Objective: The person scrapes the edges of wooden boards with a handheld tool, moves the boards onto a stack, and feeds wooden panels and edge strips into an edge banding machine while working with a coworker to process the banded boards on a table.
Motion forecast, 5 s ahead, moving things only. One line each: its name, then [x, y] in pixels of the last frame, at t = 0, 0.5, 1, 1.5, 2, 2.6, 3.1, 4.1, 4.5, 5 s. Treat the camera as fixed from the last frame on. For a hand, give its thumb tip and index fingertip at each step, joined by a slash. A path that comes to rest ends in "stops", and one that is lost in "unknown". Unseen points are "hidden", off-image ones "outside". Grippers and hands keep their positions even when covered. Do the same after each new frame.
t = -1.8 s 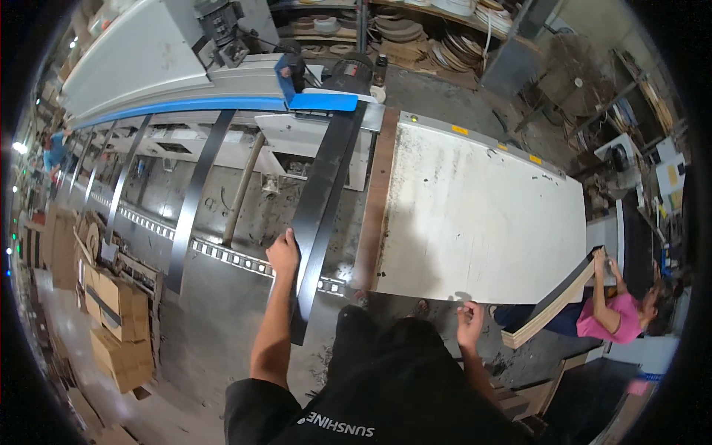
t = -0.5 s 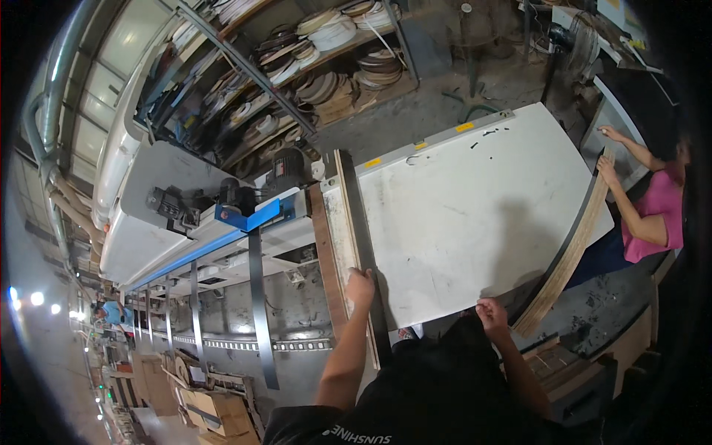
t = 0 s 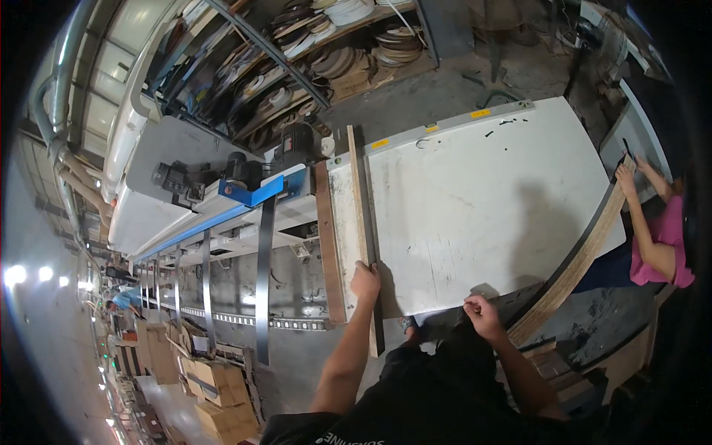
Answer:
bundle of black-faced wooden strips: [364, 236] [362, 224] [361, 246] [361, 246] [361, 246] [368, 238] [380, 244] [344, 239] [350, 237] [357, 241]
long black wooden strip: [264, 278] [264, 278] [272, 271] [310, 261] [349, 236] [370, 232] [362, 245] [355, 232] hidden hidden
long black wooden strip: [207, 289] [207, 289] [207, 289] [207, 289] [207, 289] [207, 289] [207, 289] [207, 289] [207, 289] [259, 286]
long black wooden strip: [178, 289] [178, 289] [178, 289] [178, 289] [178, 289] [178, 289] [178, 289] [178, 289] [178, 289] [244, 286]
left hand: [375, 265]/[363, 268] [381, 259]/[372, 263] [268, 277]/[261, 280] [304, 269]/[302, 275] [354, 248]/[352, 250] [374, 254]/[371, 253] [374, 297]/[362, 289] [375, 306]/[364, 291] [369, 315]/[366, 296] [263, 286]/[262, 293]
right hand: [466, 307]/[468, 302] [460, 311]/[464, 308] [444, 346]/[450, 340] [428, 350]/[433, 346] [447, 353]/[449, 346] [467, 330]/[472, 323] [408, 321]/[424, 305] [369, 331]/[379, 311] [383, 330]/[398, 314] [389, 332]/[403, 320]

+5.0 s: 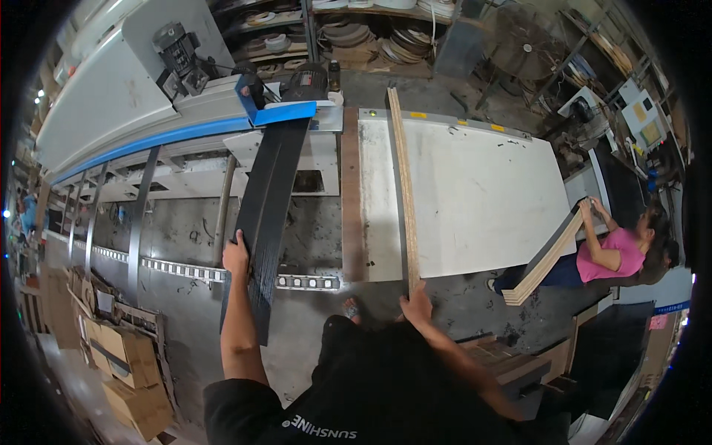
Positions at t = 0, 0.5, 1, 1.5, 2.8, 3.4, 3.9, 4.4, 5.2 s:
long black wooden strip: [276, 220] [280, 218] [332, 208] [366, 206] [401, 196] [399, 197] hidden hidden hidden
long black wooden strip: [253, 217] [285, 207] [351, 197] [400, 191] [416, 186] [403, 185] [386, 189] [349, 195] [332, 354]
left hand: [239, 230]/[228, 241] [264, 231]/[254, 238] [325, 211]/[311, 221] [363, 208]/[350, 218] [388, 203]/[408, 219] [406, 223]/[388, 236] [396, 209]/[379, 217] [344, 259]/[318, 246] [310, 374]/[279, 371]
right hand: [401, 297]/[417, 285] [401, 297]/[418, 282] [399, 298]/[415, 284] [401, 294]/[413, 288] [406, 289]/[416, 280] [410, 295]/[417, 284] [409, 294]/[419, 280] [417, 283]/[435, 271] [315, 359]/[316, 361]

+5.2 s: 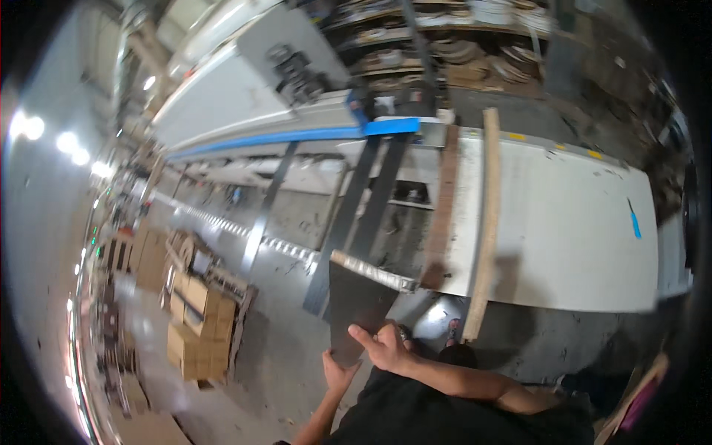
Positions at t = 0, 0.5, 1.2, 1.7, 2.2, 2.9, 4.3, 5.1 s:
long black wooden strip: [354, 314] [283, 340] [251, 356] [196, 341] [190, 317] [191, 304] hidden hidden
long black wooden strip: [376, 206] [376, 206] [376, 206] [376, 206] [376, 206] [376, 206] [376, 206] [407, 236]
long black wooden strip: [267, 206] [267, 206] [267, 206] [267, 206] [267, 206] [267, 206] [267, 206] [365, 223]
left hand: [360, 362]/[334, 350] [329, 400]/[304, 399] [289, 401]/[280, 406] [219, 365]/[217, 373] [205, 327]/[205, 336] [204, 312]/[204, 320] [270, 286]/[276, 280] [354, 224]/[355, 232]
right hand: [352, 329]/[355, 334] [250, 354]/[257, 357] [270, 327]/[274, 321] [300, 319]/[304, 312] [279, 322]/[285, 317] [244, 349]/[252, 347] [313, 355]/[325, 359] [390, 314]/[391, 328]

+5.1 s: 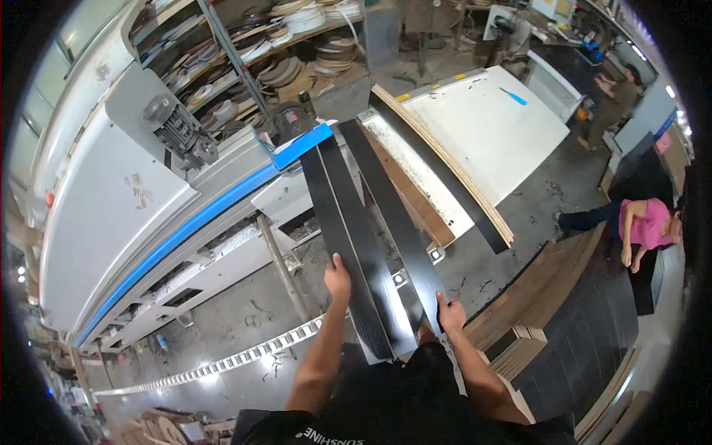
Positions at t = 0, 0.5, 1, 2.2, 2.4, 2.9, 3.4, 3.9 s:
bundle of black-faced wooden strips: [445, 165] [445, 165] [445, 165] [417, 183] [415, 180] [420, 177] [488, 136] [524, 132]
long black wooden strip: [398, 222] [420, 200] [421, 181] [421, 178] hidden hidden hidden hidden
long black wooden strip: [365, 239] [398, 216] [403, 197] [394, 198] hidden hidden hidden hidden
long black wooden strip: [342, 250] [362, 226] [388, 190] [417, 180] hidden hidden hidden hidden
left hand: [336, 257]/[337, 267] [362, 240]/[357, 255] [396, 201]/[389, 218] [433, 185]/[417, 198] [448, 171]/[418, 180] [448, 172]/[420, 167] [511, 139]/[499, 125] [539, 131]/[524, 115]
right hand: [439, 293]/[445, 305] [455, 269]/[460, 279] [455, 247]/[460, 259] [479, 235]/[469, 246] [471, 247]/[459, 255] [465, 256]/[454, 271] [507, 218]/[495, 229] [536, 208]/[533, 206]

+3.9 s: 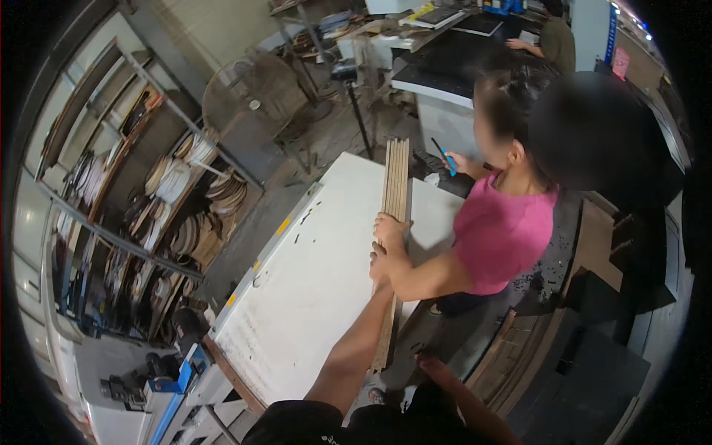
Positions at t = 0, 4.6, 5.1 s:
left hand: [401, 257]/[372, 243] outside outside

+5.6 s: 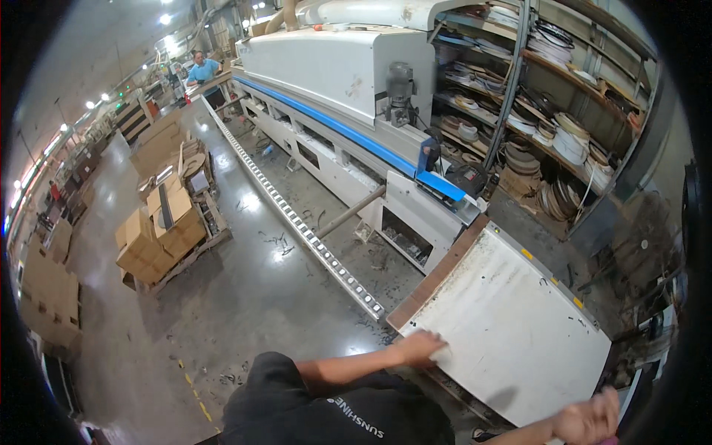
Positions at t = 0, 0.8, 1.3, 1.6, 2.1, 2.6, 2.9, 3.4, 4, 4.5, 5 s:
left hand: [432, 364]/[445, 345] [407, 339]/[405, 305] [394, 318]/[395, 292] [389, 327]/[392, 292] stops
right hand: [605, 408]/[609, 395] [459, 379]/[485, 372] [458, 377]/[483, 369] [461, 381]/[478, 377] [476, 436]/outside [475, 431]/outside [479, 443]/outside outside/[473, 438] [485, 444]/[474, 437] [497, 423]/outside [499, 427]/outside

